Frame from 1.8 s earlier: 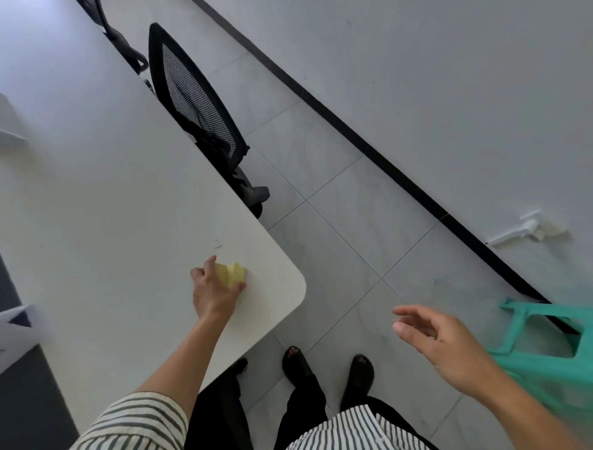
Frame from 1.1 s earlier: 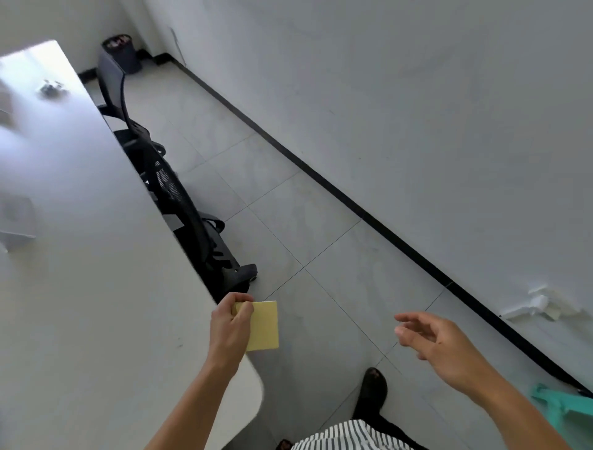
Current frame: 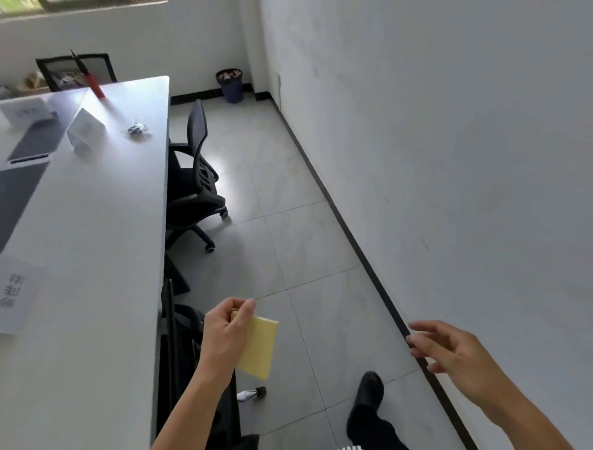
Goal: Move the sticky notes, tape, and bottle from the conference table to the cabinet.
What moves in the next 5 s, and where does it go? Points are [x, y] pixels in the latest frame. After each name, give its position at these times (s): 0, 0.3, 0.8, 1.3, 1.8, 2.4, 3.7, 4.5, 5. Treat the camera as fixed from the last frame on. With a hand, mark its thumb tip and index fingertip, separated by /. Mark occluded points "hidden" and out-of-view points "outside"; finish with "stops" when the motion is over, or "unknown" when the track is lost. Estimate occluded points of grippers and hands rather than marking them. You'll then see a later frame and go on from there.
yellow sticky note pad: [256, 345] [248, 264] [190, 207] [152, 147] [137, 134] [96, 140] [148, 102] [208, 63] [191, 47]
black tape roll in clear plastic bag: [138, 130] [138, 130] [138, 130] [138, 130] [138, 130] [130, 131] [205, 90] [256, 55] [240, 37]
left hand: [252, 300]/[256, 314] [237, 232]/[242, 242] [175, 189]/[181, 196] [138, 133]/[143, 137] [119, 127]/[127, 129] [90, 140]/[89, 138] [148, 92]/[147, 94] [214, 54]/[211, 55] [192, 41]/[191, 41]
right hand: [413, 337]/[407, 327] [359, 225]/[356, 223] [263, 157]/[260, 157] [219, 119]/[217, 118] [164, 101]/[161, 103] [128, 133]/[123, 126] [191, 79]/[195, 85] [246, 43]/[248, 49] [230, 25]/[232, 33]

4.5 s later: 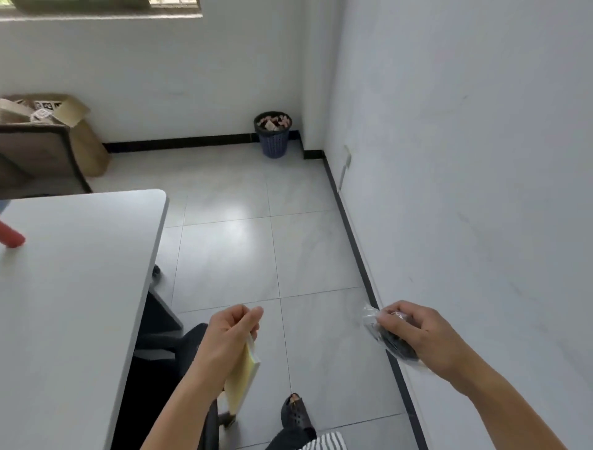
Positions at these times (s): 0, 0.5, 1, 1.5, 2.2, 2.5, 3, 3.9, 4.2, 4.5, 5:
yellow sticky note pad: [241, 376] [206, 225] [163, 177] [68, 159] [49, 193] [56, 199] outside [193, 173] [275, 168] [340, 183] [395, 287]
black tape roll in clear plastic bag: [396, 338] [330, 185] [227, 112] [122, 105] [3, 180] outside outside [125, 161] [178, 175] [235, 192] [255, 315]
red bottle-shaped pump with black nozzle: [6, 234] [6, 234] [6, 234] [6, 234] [6, 234] outside [9, 184] [210, 223] [299, 211] [369, 225] [426, 339]
left hand: [263, 307]/[255, 334] [212, 190]/[210, 200] [150, 159]/[156, 161] [41, 141]/[54, 145] [50, 195]/[34, 201] [63, 204]/[51, 198] outside [191, 176]/[194, 195] [275, 172]/[293, 185] [344, 186]/[374, 199] [403, 295]/[448, 329]
right hand: [376, 313]/[378, 329] [316, 166]/[316, 180] [212, 104]/[216, 111] [101, 98]/[113, 108] outside outside outside [121, 171]/[119, 167] [188, 183]/[187, 185] [252, 200]/[252, 206] [275, 332]/[276, 348]

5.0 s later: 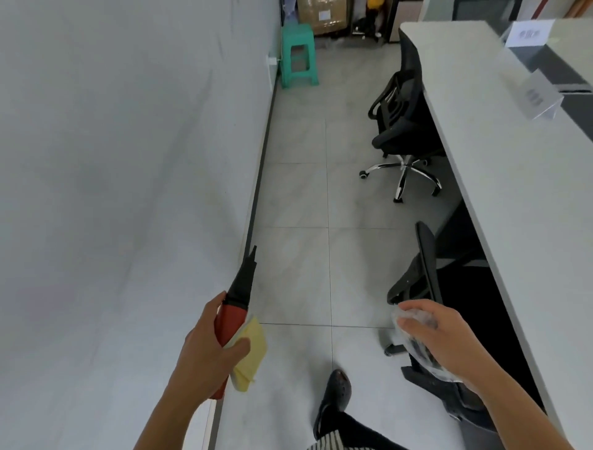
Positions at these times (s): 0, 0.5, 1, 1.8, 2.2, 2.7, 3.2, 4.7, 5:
yellow sticky note pad: [247, 354] [247, 201] [263, 102] [288, 32] outside outside outside outside outside
black tape roll in clear plastic bag: [423, 343] [357, 168] [340, 89] [349, 14] outside outside outside outside outside
red bottle-shaped pump with black nozzle: [234, 309] [236, 170] [260, 75] [285, 12] outside outside outside outside outside
left hand: [246, 338]/[226, 292] [245, 179]/[230, 156] [264, 82]/[257, 63] [289, 16]/[284, 5] outside outside outside outside outside
right hand: [397, 320]/[395, 309] [336, 157]/[336, 153] [325, 78]/[328, 78] [338, 7]/[339, 10] outside outside outside outside outside

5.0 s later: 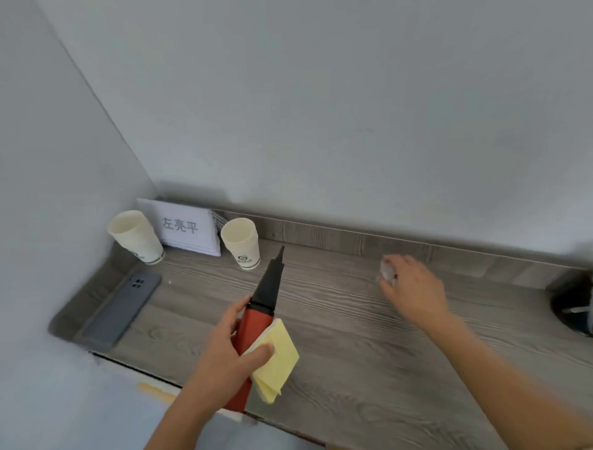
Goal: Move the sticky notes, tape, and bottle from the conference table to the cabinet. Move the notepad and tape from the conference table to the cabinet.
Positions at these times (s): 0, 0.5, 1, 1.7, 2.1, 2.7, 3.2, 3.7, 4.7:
yellow sticky note pad: [274, 360] [306, 295] [450, 298] [431, 288] [432, 282] [432, 282] [432, 282] hidden hidden
red bottle-shaped pump with black nozzle: [259, 313] [290, 251] [349, 240] [359, 236] [355, 235] [355, 235] hidden hidden hidden
left hand: [271, 346]/[256, 300] [301, 281]/[289, 247] [351, 263]/[346, 226] [363, 254]/[356, 227] [328, 283]/[329, 275] [336, 392]/[347, 387] outside unknown
right hand: [378, 276]/[384, 258] [337, 270]/[341, 256] [456, 306]/[456, 299] [432, 291]/[438, 292] [429, 332]/[434, 326] outside unknown

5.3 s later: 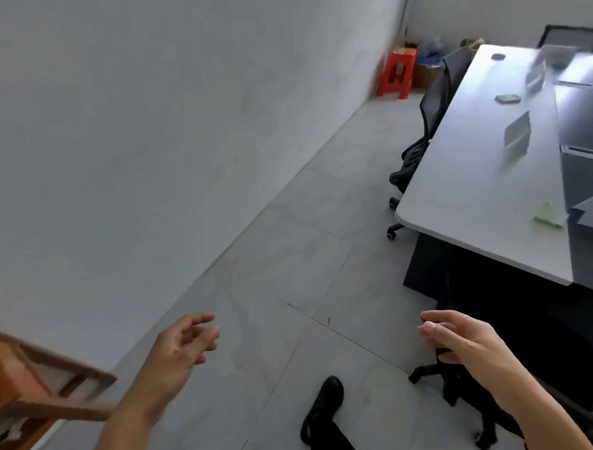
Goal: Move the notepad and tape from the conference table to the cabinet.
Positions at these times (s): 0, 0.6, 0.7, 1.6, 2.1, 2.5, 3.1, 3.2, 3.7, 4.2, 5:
green sticky note pad: [550, 216] [550, 216] [550, 216] [550, 216] [548, 213] [515, 201] [413, 106] [395, 97] [329, 68] [334, 56] [382, 37]
left hand: [215, 330]/[218, 321] [278, 175]/[282, 171] [288, 159]/[292, 157] [424, 119]/[428, 119] [450, 121]/[450, 124] [459, 120]/[463, 120] [410, 101]/[407, 104] [392, 90]/[390, 92] [335, 61]/[333, 65] [340, 49]/[339, 53] [390, 34]/[390, 35]
right hand: [424, 325]/[417, 317] [392, 176]/[393, 172] [399, 178]/[401, 176] [496, 181]/[497, 187] [548, 214]/[561, 222] [510, 197]/[518, 204] [420, 105]/[420, 107] [404, 98]/[403, 100] [345, 75]/[345, 76] [363, 74]/[363, 75] [409, 47]/[411, 49]

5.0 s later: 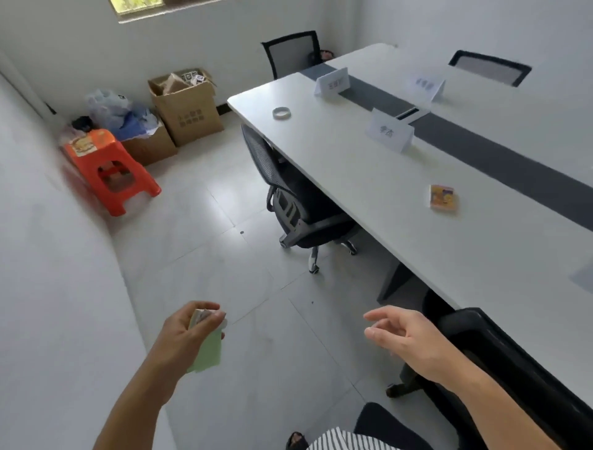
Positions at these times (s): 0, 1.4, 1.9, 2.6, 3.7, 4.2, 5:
green sticky note pad: [207, 342] [335, 103] [346, 108] [241, 104] [126, 77] [142, 42] hidden
pink cartoon spiral notepad: [443, 199] [444, 199] [440, 213] [322, 139] [183, 104] [175, 74] [218, 75]
left hand: [222, 312]/[223, 310] [343, 120]/[343, 127] [346, 130]/[344, 134] [249, 120]/[250, 126] [136, 91]/[137, 95] [153, 42]/[164, 56] [219, 46]/[220, 53]
right hand: [364, 330]/[362, 320] [429, 188]/[438, 193] [425, 196]/[451, 194] [306, 113]/[314, 114] [173, 76]/[170, 75] [162, 41]/[166, 47] [263, 80]/[270, 80]

